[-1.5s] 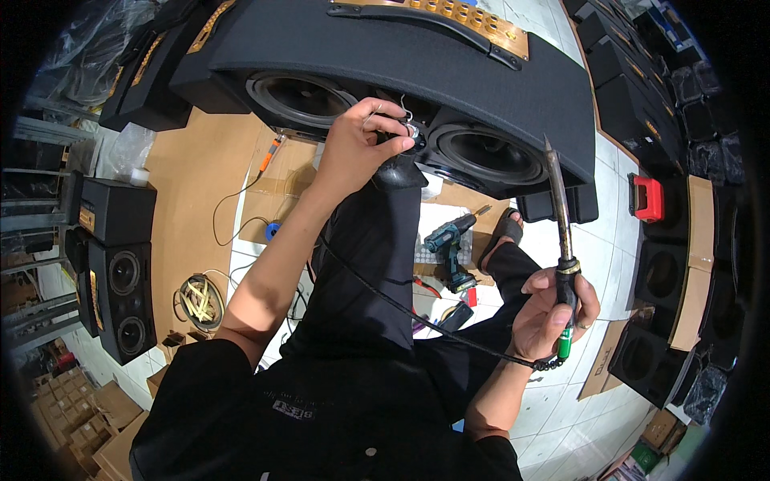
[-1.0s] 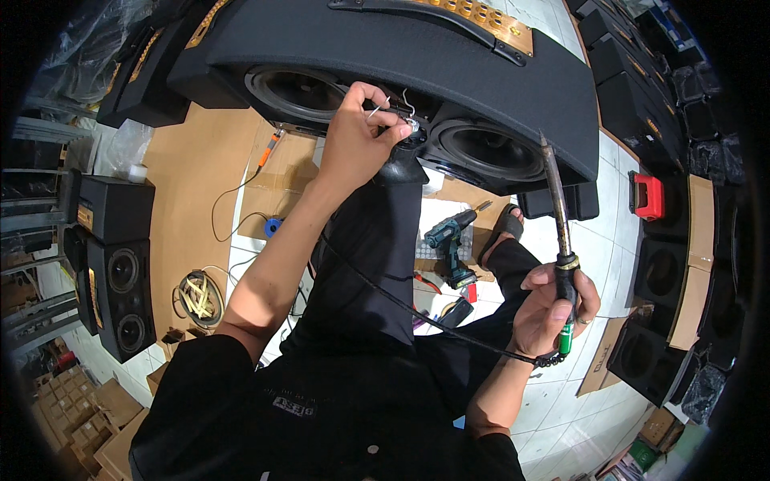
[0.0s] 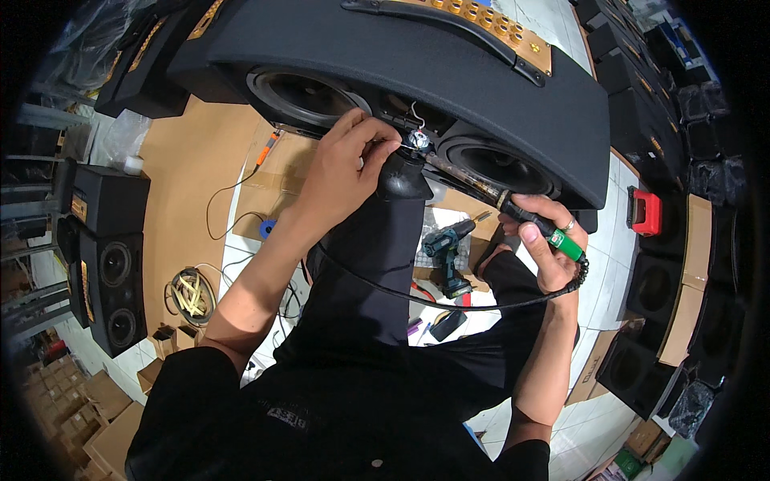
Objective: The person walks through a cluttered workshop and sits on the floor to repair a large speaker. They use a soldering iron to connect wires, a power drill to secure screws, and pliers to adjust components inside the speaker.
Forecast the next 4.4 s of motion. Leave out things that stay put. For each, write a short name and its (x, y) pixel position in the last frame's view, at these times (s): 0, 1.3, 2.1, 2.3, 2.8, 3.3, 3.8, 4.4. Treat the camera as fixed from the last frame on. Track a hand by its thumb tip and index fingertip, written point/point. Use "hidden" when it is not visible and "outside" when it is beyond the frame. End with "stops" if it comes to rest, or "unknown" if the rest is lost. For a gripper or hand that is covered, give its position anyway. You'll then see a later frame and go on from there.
green-handled soldering iron: (504, 201) (503, 187) (496, 216) (465, 242) (352, 320) (154, 351) (119, 308) (152, 222)
left hand: (391, 144)/(391, 136) (398, 138)/(399, 134) (263, 184)/(261, 181) (242, 197)/(244, 198) (266, 234)/(270, 241) (322, 216)/(318, 208) (296, 303)/(273, 268) (166, 353)/(179, 381)
right hand: (524, 228)/(518, 201) (534, 200)/(519, 182) (538, 252)/(528, 212) (505, 334)/(506, 254) (381, 420)/(366, 356) (191, 433)/(179, 372) (135, 355)/(136, 303) (166, 265)/(158, 252)

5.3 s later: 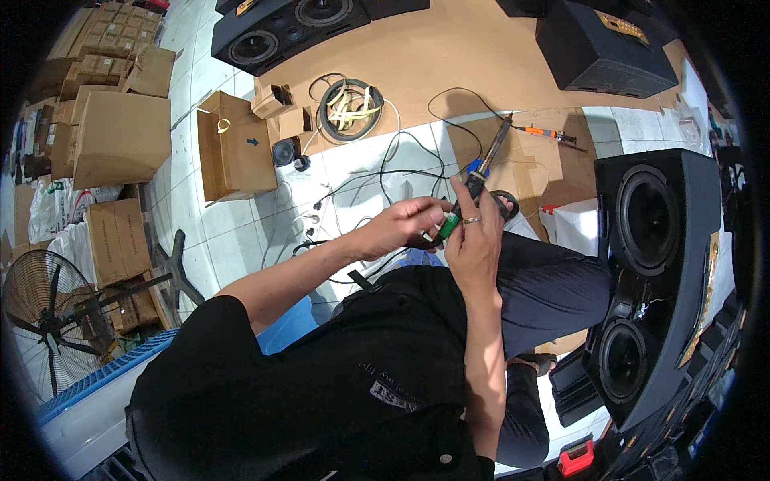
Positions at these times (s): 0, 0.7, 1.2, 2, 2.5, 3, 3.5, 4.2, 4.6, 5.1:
green-handled soldering iron: (479, 176) (401, 144) (473, 151) (496, 182) (547, 166) (550, 168) stops
black horn tweeter: (621, 307) (621, 307) (621, 307) (621, 307) (621, 307) (621, 307) (619, 301) (647, 306) stops
left hand: (440, 212)/(454, 210) (393, 169)/(390, 165) (454, 172)/(452, 168) (476, 183)/(474, 177) (529, 163)/(529, 156) (521, 169)/(522, 155) (612, 279)/(618, 279) (646, 281)/(645, 271) stops
right hand: (462, 218)/(457, 180) (470, 229)/(485, 198) (471, 226)/(480, 202) (484, 221)/(497, 195) (485, 224)/(502, 195) (535, 248)/(551, 234) (595, 327)/(614, 319) (641, 326)/(646, 327) (639, 326)/(636, 330) (645, 325)/(640, 328)

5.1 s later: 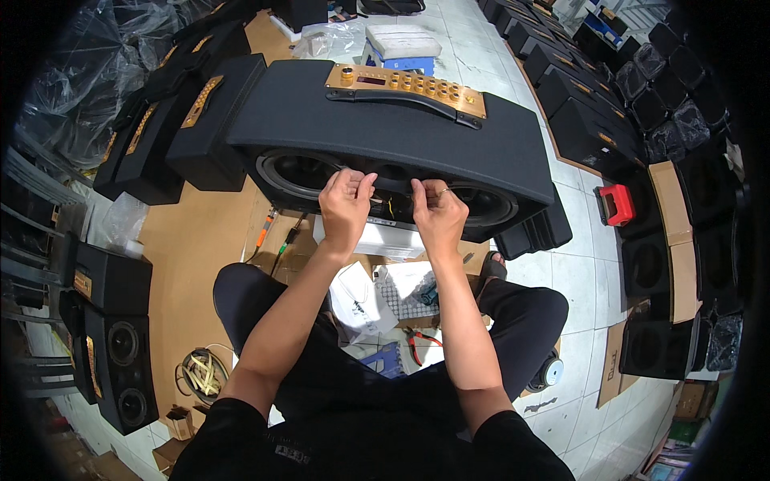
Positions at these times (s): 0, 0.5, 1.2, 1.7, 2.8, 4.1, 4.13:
teal cordless drill: (430, 295) (430, 295) (430, 295) (430, 295) (430, 295) (497, 318) (504, 328)
left hand: (373, 176)/(366, 181) (380, 169)/(373, 175) (407, 198)/(403, 193) (408, 205)/(400, 177) (394, 221)/(406, 192) (364, 276)/(360, 261) (368, 281)/(365, 266)
right hand: (421, 182)/(425, 187) (419, 171)/(436, 128) (480, 114)/(483, 109) (481, 110)/(485, 103) (565, 223)/(567, 215) (494, 313)/(489, 316) (501, 322)/(494, 320)

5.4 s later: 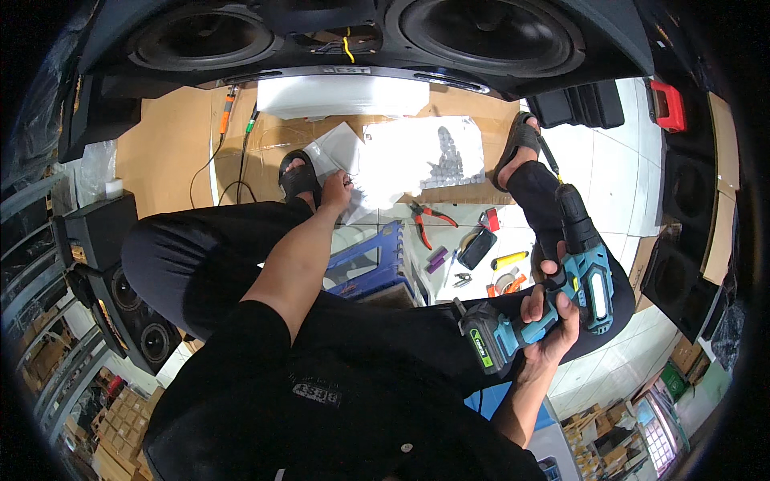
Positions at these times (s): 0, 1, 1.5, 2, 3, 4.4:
black horn tweeter: (337, 8) (337, 8) (337, 8) (337, 8) outside outside
teal cordless drill: (570, 291) (577, 365) (480, 283) (466, 264) (480, 257) (406, 217)
left hand: (352, 184)/(345, 181) (380, 123)/(372, 139) (310, 48)/(344, 43) (305, 47)/(324, 44) (337, 4)/(358, 35) (373, 17)/(366, 16)
right hand: (562, 295)/(562, 247) (549, 339)/(565, 247) (450, 275)/(450, 226) (431, 269)/(433, 215) (444, 252)/(445, 218) (408, 213)/(444, 162)

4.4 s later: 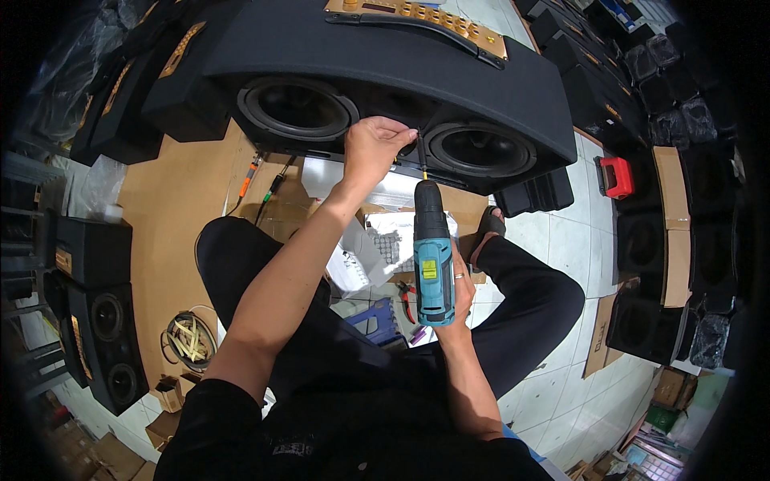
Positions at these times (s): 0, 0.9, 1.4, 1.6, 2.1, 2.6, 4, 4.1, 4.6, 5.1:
teal cordless drill: (433, 265) (429, 264) (427, 263) (423, 259) (412, 255) (410, 254) (407, 265) (393, 261) (377, 249) (366, 245)
left hand: (412, 134)/(406, 131) (413, 133)/(407, 131) (413, 133)/(407, 131) (413, 132)/(407, 132) (409, 133)/(403, 133) (375, 152)/(385, 148) (361, 124)/(374, 136) (363, 123)/(378, 133) (369, 122)/(385, 132) (367, 158)/(377, 162)
right hand: (424, 270)/(452, 234) (419, 272)/(450, 236) (418, 271)/(449, 235) (415, 268)/(446, 231) (405, 264)/(438, 226) (405, 263)/(434, 224) (396, 276)/(412, 239) (389, 273)/(411, 228) (381, 262)/(402, 214) (383, 259)/(394, 209)

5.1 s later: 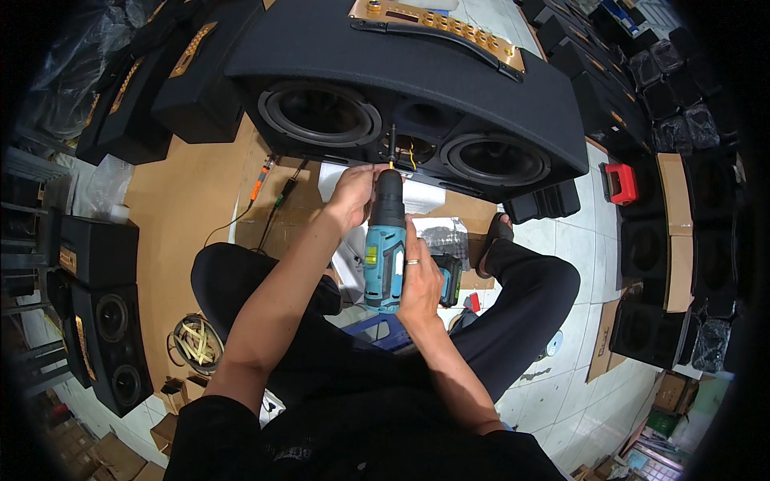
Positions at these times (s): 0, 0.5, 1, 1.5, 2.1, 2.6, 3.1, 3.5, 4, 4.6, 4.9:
teal cordless drill: (386, 251) (393, 280) (420, 276) (426, 270) (410, 257) (392, 250) (397, 250) (467, 295) (455, 294) (436, 299) (435, 299)
left hand: (386, 165)/(395, 169) (376, 139)/(386, 143) (375, 119)/(387, 129) (383, 112)/(401, 123) (400, 101)/(424, 113) (394, 112)/(428, 125) (366, 184)/(363, 186) (347, 260)/(345, 255) (352, 264)/(351, 260) (349, 259)/(348, 256) (347, 264)/(347, 264)
right hand: (402, 266)/(416, 217) (405, 286)/(416, 243) (414, 281)/(434, 242) (413, 277)/(439, 237) (400, 269)/(438, 219) (382, 262)/(424, 210) (384, 262)/(421, 213) (445, 303)/(457, 284) (450, 299)/(449, 282) (431, 312)/(443, 283) (428, 311)/(438, 283)

